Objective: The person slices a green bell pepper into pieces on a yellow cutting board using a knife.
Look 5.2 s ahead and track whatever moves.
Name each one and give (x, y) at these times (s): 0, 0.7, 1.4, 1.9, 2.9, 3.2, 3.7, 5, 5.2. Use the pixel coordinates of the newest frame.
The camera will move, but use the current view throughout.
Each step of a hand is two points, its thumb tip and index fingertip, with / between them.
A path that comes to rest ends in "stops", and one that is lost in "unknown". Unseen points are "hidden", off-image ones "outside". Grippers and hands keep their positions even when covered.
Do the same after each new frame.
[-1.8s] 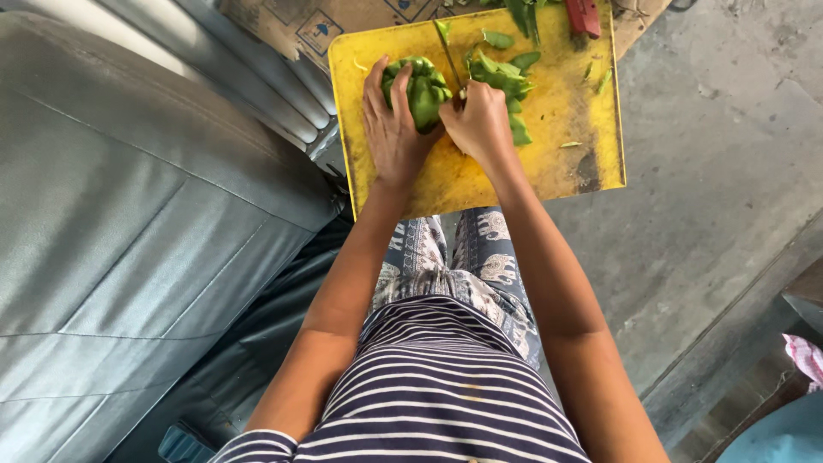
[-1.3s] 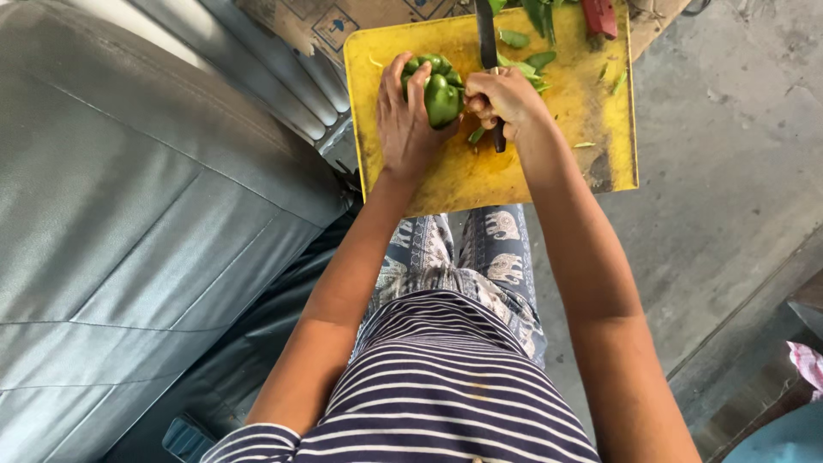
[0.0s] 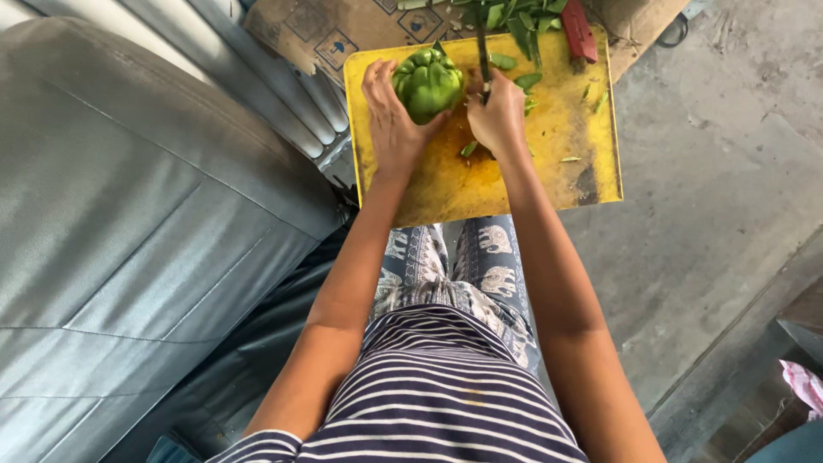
green bell pepper: (427, 85) (415, 89) (414, 84) (391, 86) (395, 75) (396, 78) (396, 82) (398, 98) (400, 98)
black-handled knife: (485, 71) (460, 102) (448, 111) (442, 114) (418, 103) (413, 89) (418, 91) (422, 125) (420, 113)
left hand: (448, 113)/(392, 63) (402, 89)/(392, 62) (429, 117)/(392, 47) (404, 118)/(370, 50) (408, 106)/(367, 45) (412, 107)/(372, 49) (412, 110)/(368, 54) (412, 127)/(379, 66) (412, 127)/(377, 66)
right hand: (476, 90)/(479, 81) (437, 119)/(440, 121) (451, 137)/(452, 77) (443, 131)/(441, 83) (447, 133)/(433, 68) (435, 116)/(436, 63) (436, 122)/(439, 63) (442, 152)/(440, 91) (440, 143)/(444, 85)

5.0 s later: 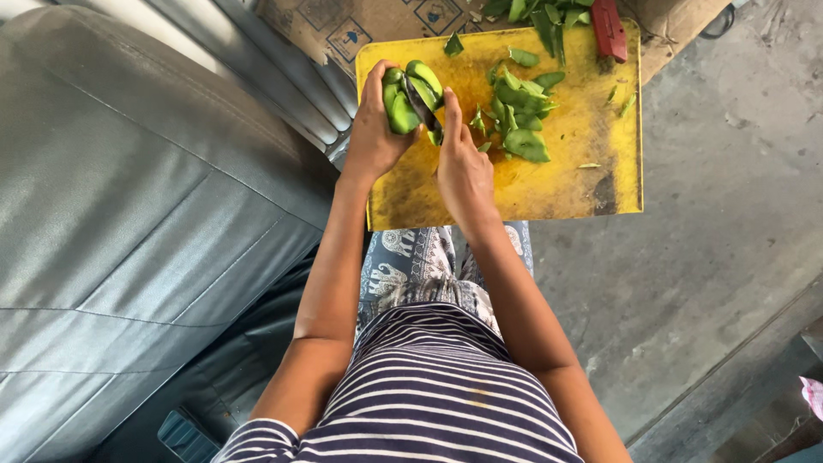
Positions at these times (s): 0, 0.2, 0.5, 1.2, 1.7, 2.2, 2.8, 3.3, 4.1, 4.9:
green bell pepper: (410, 96) (412, 96) (411, 96) (431, 111) (405, 86) (416, 91) (416, 102) (431, 101) (429, 100) (426, 93)
black-handled knife: (433, 126) (433, 113) (428, 108) (460, 103) (436, 119) (442, 93) (470, 95) (467, 115) (443, 117) (477, 107)
left hand: (423, 127)/(391, 62) (424, 126)/(389, 61) (425, 122)/(386, 65) (434, 129)/(407, 80) (421, 116)/(383, 62) (431, 114)/(386, 63) (424, 132)/(402, 62) (448, 143)/(412, 68) (441, 143)/(413, 67) (428, 136)/(410, 54)
right hand: (453, 155)/(455, 91) (452, 145)/(459, 85) (448, 132)/(453, 81) (463, 116)/(469, 85) (452, 151)/(451, 74) (447, 123)/(462, 72) (482, 124)/(481, 71) (473, 137)/(477, 80) (456, 153)/(470, 93) (470, 130)/(483, 76)

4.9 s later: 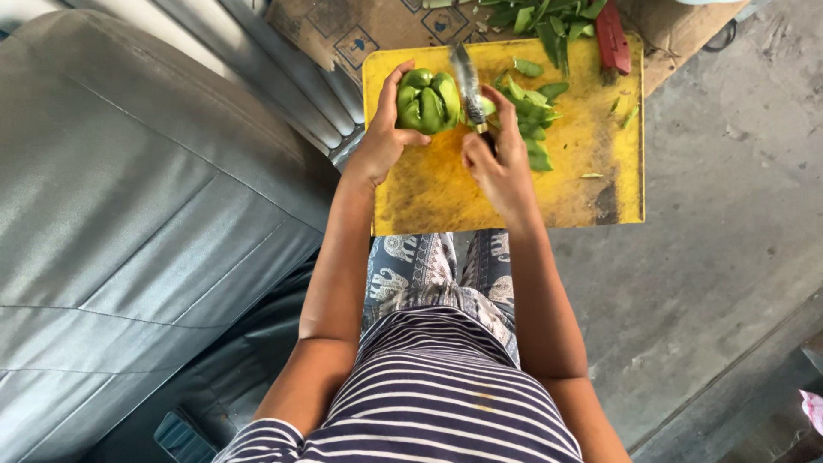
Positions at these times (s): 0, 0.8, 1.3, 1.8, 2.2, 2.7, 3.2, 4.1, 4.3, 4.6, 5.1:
green bell pepper: (427, 102) (416, 97) (415, 96) (416, 96) (418, 97) (428, 101) (422, 99) (429, 100) (427, 99) (441, 114) (427, 119)
black-handled knife: (477, 116) (461, 132) (461, 132) (455, 126) (456, 120) (469, 118) (453, 130) (450, 100) (447, 97) (506, 84) (483, 114)
left hand: (429, 143)/(412, 64) (431, 116)/(409, 66) (431, 111)/(409, 63) (433, 115)/(409, 65) (435, 113)/(406, 64) (447, 139)/(417, 64) (434, 135)/(407, 65) (450, 128)/(413, 67) (445, 129)/(411, 67) (448, 147)/(427, 79) (436, 153)/(415, 92)
right hand: (470, 138)/(484, 86) (451, 157)/(456, 92) (447, 159)/(453, 90) (446, 151)/(453, 85) (442, 149)/(451, 86) (458, 131)/(479, 72) (458, 155)/(464, 93) (465, 130)/(470, 90) (477, 121)/(469, 86) (516, 73)/(522, 47) (462, 125)/(464, 122)

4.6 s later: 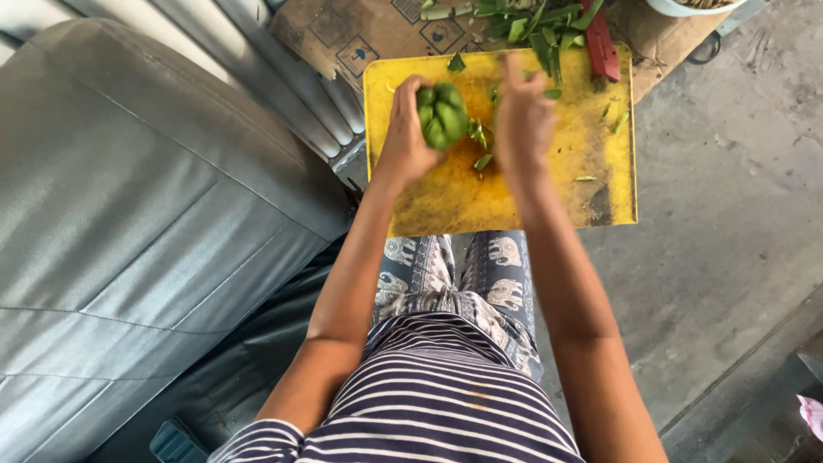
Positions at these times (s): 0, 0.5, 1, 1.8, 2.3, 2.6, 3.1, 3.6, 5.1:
green bell pepper: (441, 116) (428, 120) (418, 104) (412, 84) (408, 86) (412, 91) (427, 112) (436, 121) (424, 130)
black-handled knife: (503, 87) (481, 116) (472, 123) (440, 120) (433, 86) (443, 90) (493, 121) (499, 137) (473, 125)
left hand: (448, 148)/(428, 82) (436, 154)/(416, 94) (443, 144)/(400, 82) (426, 110)/(384, 61) (424, 107)/(387, 65) (427, 114)/(387, 68) (432, 149)/(413, 83) (441, 154)/(439, 91) (438, 162)/(404, 100)
right hand: (512, 76)/(518, 52) (462, 126)/(463, 124) (459, 127)/(472, 102) (450, 152)/(461, 85) (439, 114)/(448, 75) (430, 108)/(445, 92) (485, 135)/(502, 101) (493, 148)/(506, 115) (446, 138)/(477, 102)

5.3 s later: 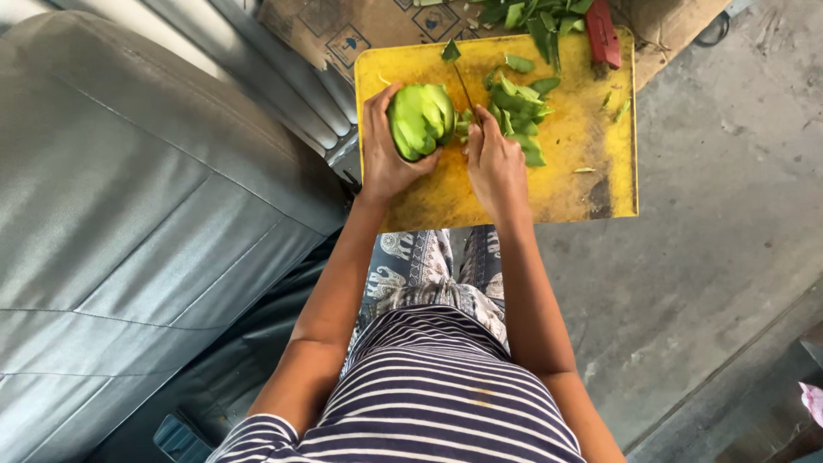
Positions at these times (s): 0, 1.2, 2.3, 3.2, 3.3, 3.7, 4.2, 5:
green bell pepper: (420, 121) (420, 120) (420, 124) (422, 116) (422, 116) (425, 107) (419, 107) (403, 99)
black-handled knife: (473, 113) (453, 136) (461, 133) (448, 126) (449, 122) (452, 100) (457, 107) (468, 120)
left hand: (435, 147)/(394, 84) (432, 153)/(391, 90) (434, 154)/(393, 91) (438, 153)/(391, 93) (438, 153)/(391, 91) (441, 144)/(400, 78) (434, 140)/(387, 78) (424, 123)/(370, 74)
right hand: (470, 128)/(479, 101) (450, 159)/(458, 112) (455, 150)/(451, 77) (460, 159)/(468, 100) (463, 162)/(469, 101) (472, 136)/(465, 88) (506, 96)/(516, 92) (454, 131)/(460, 105)

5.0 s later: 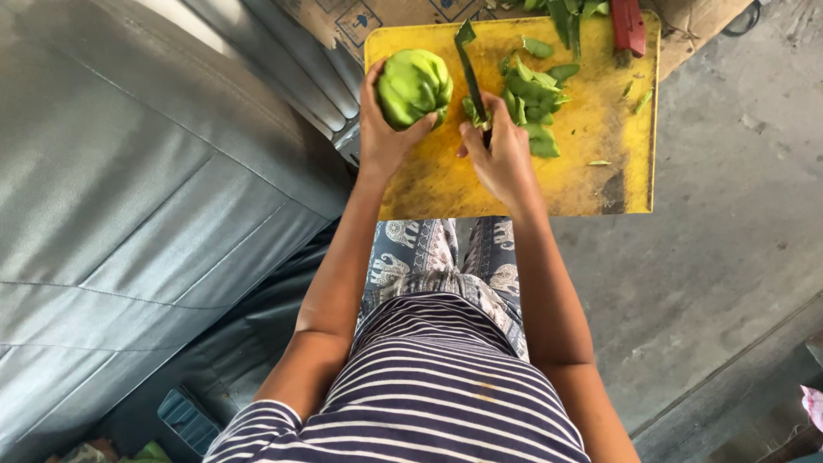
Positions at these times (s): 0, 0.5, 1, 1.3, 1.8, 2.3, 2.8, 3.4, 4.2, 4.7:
green bell pepper: (414, 89) (423, 111) (446, 108) (451, 105) (452, 105) (449, 106) (444, 103) (415, 84) (412, 83) (424, 77)
black-handled knife: (481, 113) (474, 116) (478, 148) (481, 132) (476, 139) (472, 101) (465, 97) (473, 111) (455, 123) (462, 113)
left hand: (435, 115)/(381, 62) (437, 109)/(406, 58) (442, 104)/(421, 72) (452, 104)/(429, 73) (453, 105)/(430, 73) (454, 105)/(429, 74) (444, 105)/(419, 70) (399, 71)/(397, 38) (416, 74)/(390, 49) (431, 80)/(407, 41)
right hand: (466, 124)/(474, 96) (456, 126)/(464, 100) (480, 174)/(509, 116) (488, 167)/(513, 107) (484, 174)/(505, 110) (480, 146)/(501, 87) (474, 149)/(494, 95) (472, 135)/(486, 113) (453, 142)/(465, 140) (461, 135)/(475, 145)

